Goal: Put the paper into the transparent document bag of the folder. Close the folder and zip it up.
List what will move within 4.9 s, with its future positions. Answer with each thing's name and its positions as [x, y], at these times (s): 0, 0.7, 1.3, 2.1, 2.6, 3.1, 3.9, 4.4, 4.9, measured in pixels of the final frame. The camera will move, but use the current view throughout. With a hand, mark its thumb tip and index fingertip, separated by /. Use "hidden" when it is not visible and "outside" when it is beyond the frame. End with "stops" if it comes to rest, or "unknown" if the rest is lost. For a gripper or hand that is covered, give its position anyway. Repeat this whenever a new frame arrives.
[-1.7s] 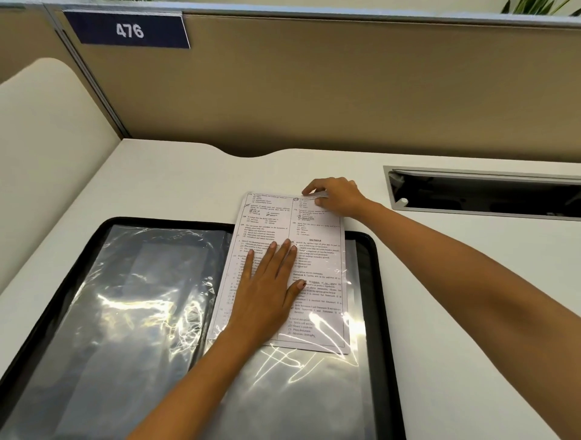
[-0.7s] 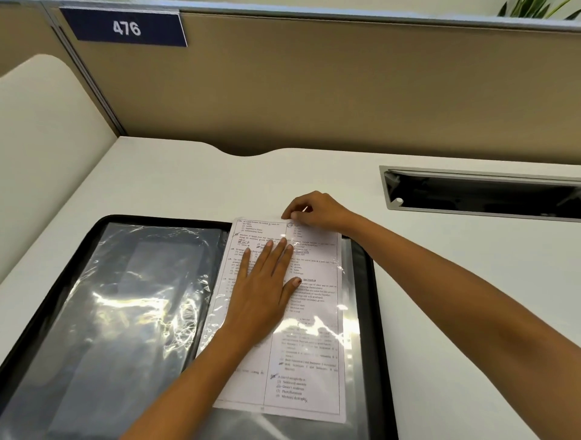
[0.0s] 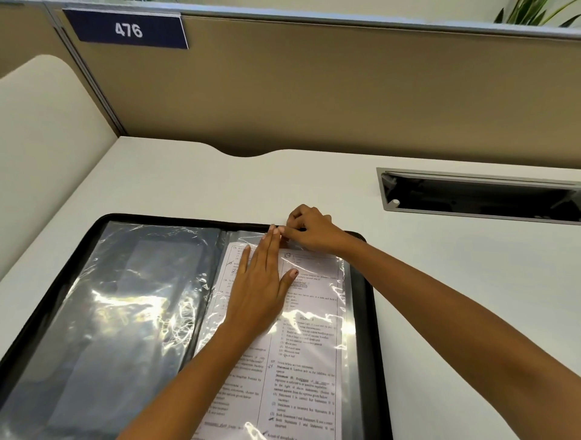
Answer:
printed paper sheet: [277, 337] [272, 358] [266, 370] [266, 393] [266, 393] [266, 393] hidden hidden hidden
blue and black zip folder: [198, 334] [198, 334] [198, 334] [198, 334] [200, 326] [226, 342] [295, 328] [298, 343] [298, 335]
left hand: [295, 267]/[275, 229] [289, 280]/[258, 245] [273, 335]/[270, 301] outside outside outside outside/[362, 438] outside outside
right hand: [279, 227]/[284, 239] [266, 230]/[275, 245] [300, 342]/[298, 308] outside/[316, 409] outside/[319, 417] outside/[352, 432] outside outside outside

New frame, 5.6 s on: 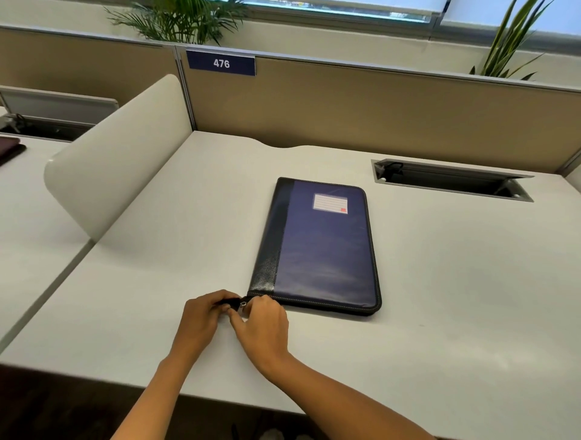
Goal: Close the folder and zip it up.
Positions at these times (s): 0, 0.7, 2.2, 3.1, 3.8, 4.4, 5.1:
left hand: [219, 308]/[241, 302] [228, 307]/[240, 302] [223, 300]/[233, 293] [348, 318]/[356, 288] [350, 309]/[359, 286] [350, 306]/[357, 284] [352, 298]/[357, 278]
right hand: [234, 304]/[245, 312] [240, 328]/[247, 324] [383, 319]/[383, 327] [380, 321]/[380, 318] [386, 296]/[384, 293] [382, 311]/[382, 309] [379, 311]/[380, 310]

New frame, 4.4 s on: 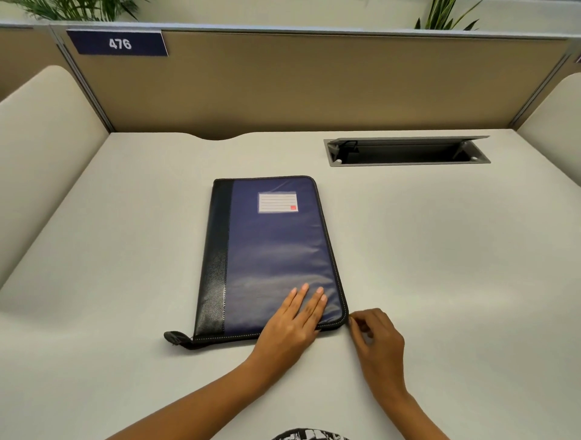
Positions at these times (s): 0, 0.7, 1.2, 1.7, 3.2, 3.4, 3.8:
left hand: [317, 323]/[321, 297] [317, 316]/[320, 291] [318, 318]/[324, 294] [330, 286]/[338, 283] [333, 236]/[330, 240] [328, 221]/[326, 226] [327, 226]/[328, 230]
right hand: [352, 322]/[352, 322] [349, 323]/[349, 324] [348, 273]/[348, 275] [342, 263]/[343, 265] [318, 187]/[320, 189] [318, 186]/[321, 188] [312, 178]/[312, 177]

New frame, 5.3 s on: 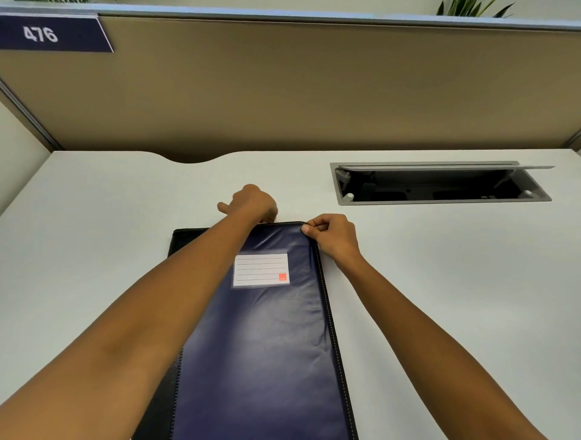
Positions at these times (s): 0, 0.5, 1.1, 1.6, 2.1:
blue and black zip folder: [247, 337] [248, 339] [248, 339] [247, 352] [244, 374]
left hand: [270, 219]/[262, 213] [201, 224]/[182, 218] [179, 227]/[166, 229] [181, 281]/[167, 260] [176, 422]/[160, 381]
right hand: [303, 226]/[307, 227] [304, 227]/[307, 227] [305, 227]/[308, 227] [321, 281]/[320, 278] [347, 397]/[346, 403]

